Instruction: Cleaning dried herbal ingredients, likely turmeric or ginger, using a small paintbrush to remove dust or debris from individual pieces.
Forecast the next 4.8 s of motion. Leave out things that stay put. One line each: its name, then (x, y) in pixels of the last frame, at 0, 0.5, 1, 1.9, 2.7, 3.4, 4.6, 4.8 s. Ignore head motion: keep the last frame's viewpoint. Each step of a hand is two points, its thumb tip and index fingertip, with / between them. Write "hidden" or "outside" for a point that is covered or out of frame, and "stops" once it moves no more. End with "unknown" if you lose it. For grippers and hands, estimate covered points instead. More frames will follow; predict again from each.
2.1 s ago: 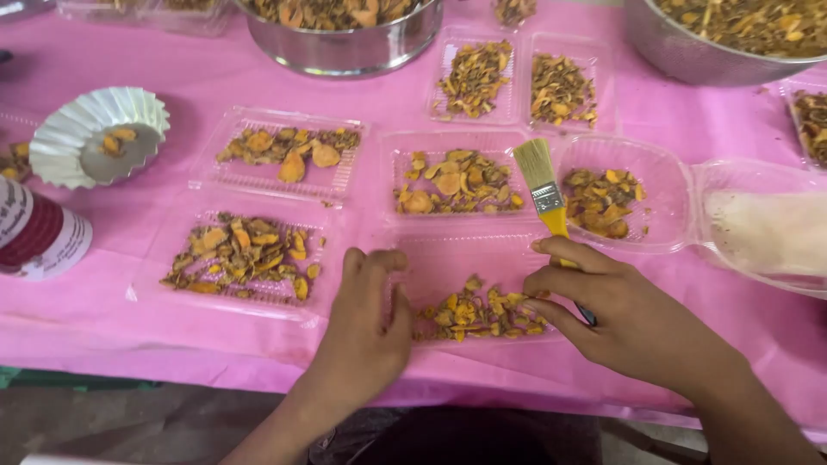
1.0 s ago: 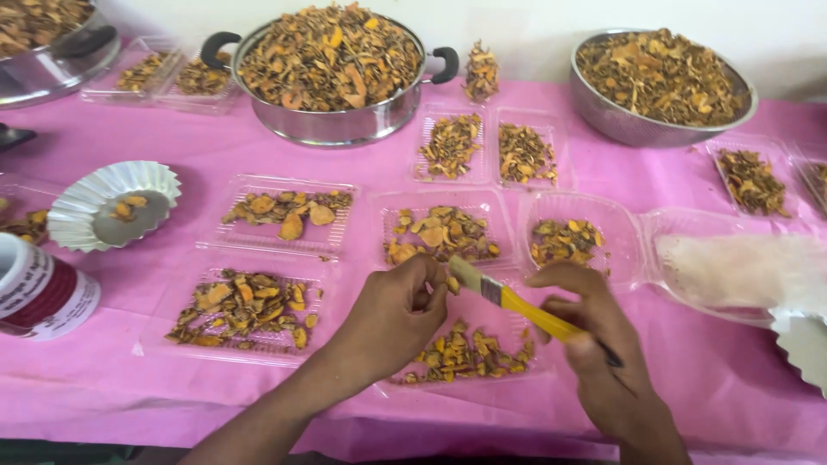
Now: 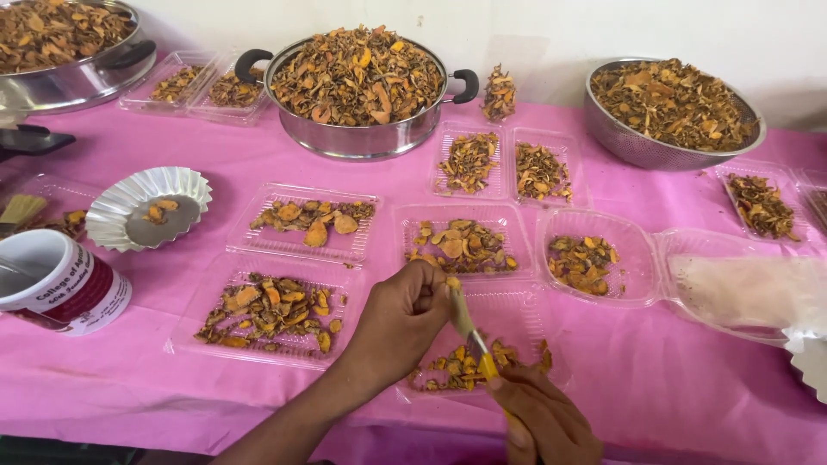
yellow-handled paintbrush: (491, 372) (502, 363) (521, 320) (562, 310) (517, 387) (526, 300) (523, 311) (519, 313)
small dried turmeric slice: (452, 282) (457, 289) (462, 295) (467, 306) (463, 305) (474, 317) (478, 332) (477, 334)
left hand: (448, 293)/(442, 311) (445, 301)/(446, 307) (449, 309)/(447, 315) (452, 324)/(449, 326) (454, 331)/(451, 328) (462, 334)/(464, 334) (463, 346)/(464, 351) (468, 344)/(467, 353)
right hand: (516, 416)/(494, 381) (535, 399)/(507, 381) (507, 361)/(498, 332) (550, 328)/(548, 308) (537, 427)/(518, 393) (484, 324)/(474, 298) (489, 343)/(483, 338) (487, 340)/(477, 334)

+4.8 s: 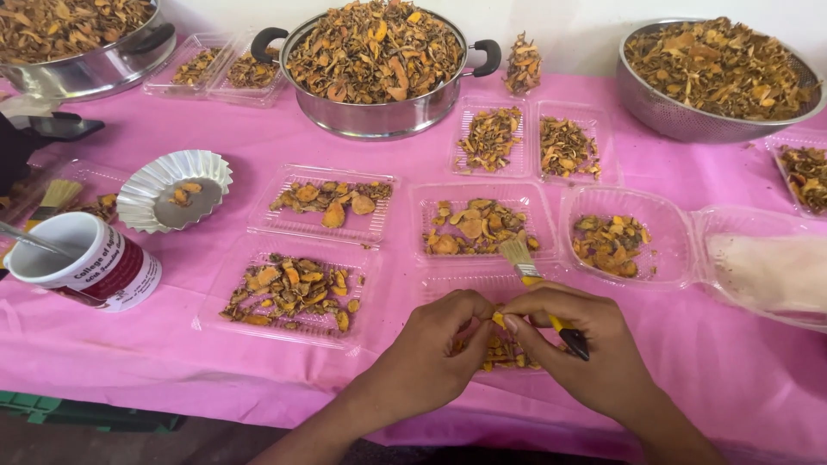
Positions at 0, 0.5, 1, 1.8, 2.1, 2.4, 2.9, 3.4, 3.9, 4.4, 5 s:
yellow-handled paintbrush: (543, 297) (571, 342) (542, 388) (539, 302) (684, 228) (663, 234) (549, 307) (544, 291) (569, 286) (630, 341) (585, 384)
small dried turmeric slice: (499, 318) (480, 303) (471, 296) (507, 309) (635, 225) hidden hidden hidden hidden hidden hidden
small dried turmeric slice: hidden hidden hidden hidden hidden hidden hidden hidden (521, 319) (501, 307) (495, 310)
left hand: (490, 327)/(489, 337) (468, 328)/(466, 336) (470, 313)/(470, 324) (504, 328)/(506, 339) (466, 344)/(472, 339) (465, 357)/(490, 342) (494, 347)/(486, 348) (488, 341)/(483, 342) (511, 328)/(510, 339) (495, 311)/(484, 330) (496, 314)/(484, 333)
right hand: (509, 324)/(499, 318) (608, 388)/(563, 329) (583, 420)/(545, 371) (512, 323)/(510, 309) (647, 231)/(650, 233) (633, 245)/(632, 245) (539, 358)/(506, 348) (555, 337)/(521, 340) (531, 320)/(529, 312) (693, 375)/(625, 314) (633, 417)/(582, 387)

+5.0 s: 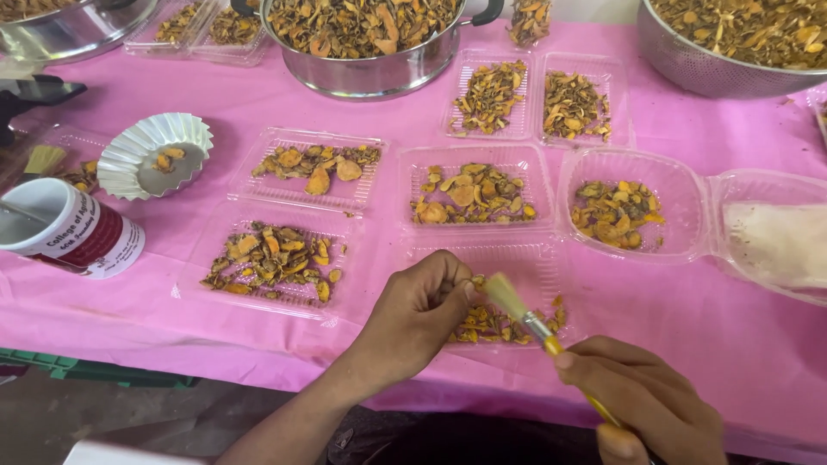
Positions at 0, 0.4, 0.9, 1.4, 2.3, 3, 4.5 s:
yellow-handled paintbrush: (567, 364) (534, 358) (530, 362) (505, 303) (517, 279) (581, 320) (636, 211)
small dried turmeric slice: (477, 283) (475, 287) (472, 292) (469, 298) hidden (460, 272) hidden
left hand: (479, 287)/(463, 307) (465, 282)/(454, 305) (460, 285)/(456, 300) (462, 298)/(459, 318) (473, 306)/(480, 276) (455, 284)/(460, 301) (456, 313)/(449, 263)
right hand: (616, 402)/(566, 367) (550, 430)/(530, 359) (547, 443)/(533, 367) (481, 320)/(479, 300) (484, 293)/(478, 287) (606, 330)/(586, 284) (602, 226)/(595, 219)

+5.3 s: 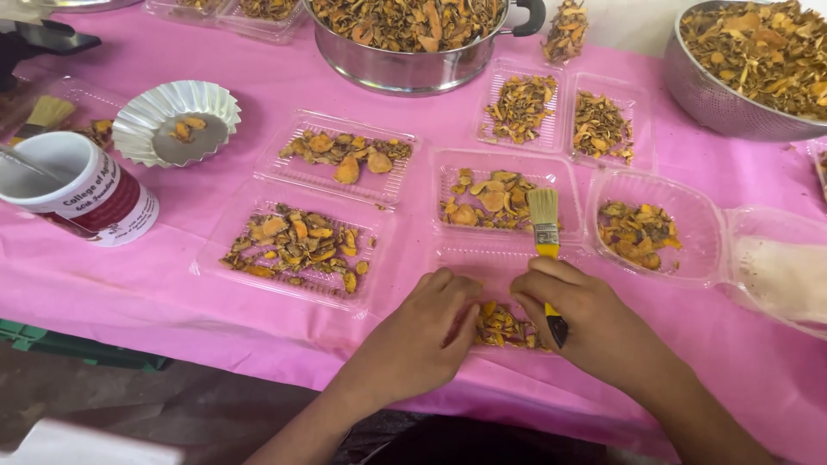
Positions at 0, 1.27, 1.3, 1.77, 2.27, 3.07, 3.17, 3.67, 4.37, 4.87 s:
yellow-handled paintbrush: (549, 264) (584, 363) (571, 373) (520, 377) (529, 373) (518, 274) (600, 248) (642, 234) (547, 256) (516, 264)
left hand: (477, 314)/(487, 306) (473, 306)/(470, 318) (473, 306)/(472, 316) (467, 303)/(470, 316) (470, 301)/(475, 313) (471, 304)/(483, 290) (473, 305)/(475, 279) (478, 301)/(478, 300) (472, 304)/(475, 300) (470, 309)/(475, 308)
right hand: (524, 309)/(527, 315) (578, 400)/(544, 385) (566, 399)/(537, 393) (541, 389)/(513, 388) (518, 376)/(479, 374) (505, 299)/(493, 287) (581, 266)/(568, 263) (621, 273)/(579, 239) (513, 309)/(499, 299) (485, 313)/(491, 316)

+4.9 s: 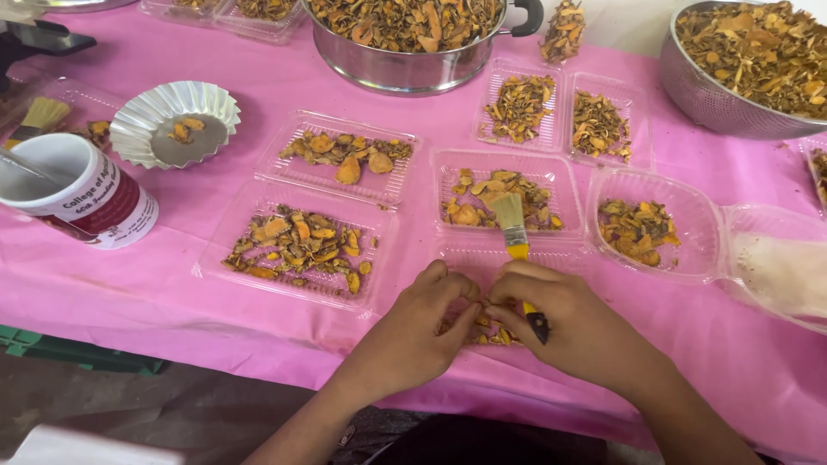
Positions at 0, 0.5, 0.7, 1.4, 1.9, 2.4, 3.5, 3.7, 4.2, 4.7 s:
yellow-handled paintbrush: (521, 264) (519, 267) (517, 264) (555, 364) (519, 383) (540, 380) (521, 327) (520, 371) (517, 380) (559, 368)
small dried turmeric slice: hidden (481, 303) (478, 302) (467, 293) (463, 291) (466, 290) (460, 296) (462, 296) (466, 296) (471, 296)
left hand: (475, 309)/(480, 308) (468, 305)/(471, 313) (468, 308)/(467, 320) (462, 307)/(444, 317) (460, 299)/(454, 310) (458, 296)/(455, 311) (456, 307)/(439, 325) (455, 309)/(442, 324) (457, 307)/(448, 323) (460, 311)/(452, 325)
right hand: (490, 313)/(496, 316) (491, 313)/(497, 314) (490, 312)/(495, 311) (590, 412)/(549, 362) (557, 424)/(521, 382) (569, 430)/(534, 373) (522, 341)/(519, 309) (537, 393)/(521, 359) (529, 405)/(516, 370) (555, 387)/(521, 366)

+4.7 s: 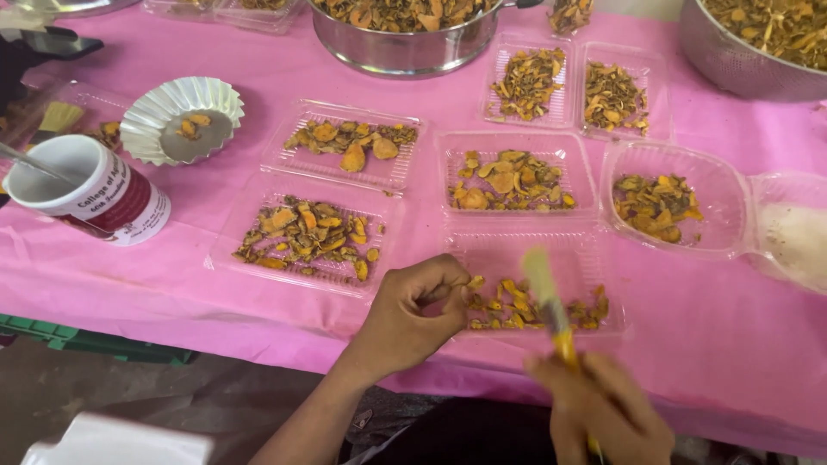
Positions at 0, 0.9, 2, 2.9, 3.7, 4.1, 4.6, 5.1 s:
yellow-handled paintbrush: (567, 351) (652, 209) (520, 281) (558, 291) (525, 353) (522, 361) (498, 274) (517, 280)
small dried turmeric slice: hidden hidden (480, 296) (473, 287) (468, 278) (465, 273) hidden hidden
left hand: (466, 297)/(457, 311) (443, 296)/(474, 280) (471, 290)/(480, 303) (461, 303)/(455, 304) (466, 287)/(458, 296) (457, 299)/(445, 298) (463, 306)/(454, 308) (474, 301)/(481, 286)
right hand: (564, 371)/(528, 350) (633, 234)/(599, 211) (508, 304)/(494, 286) (546, 308)/(525, 290) (539, 380)/(522, 346) (544, 374)/(524, 356) (478, 305)/(463, 286) (494, 301)/(482, 280)

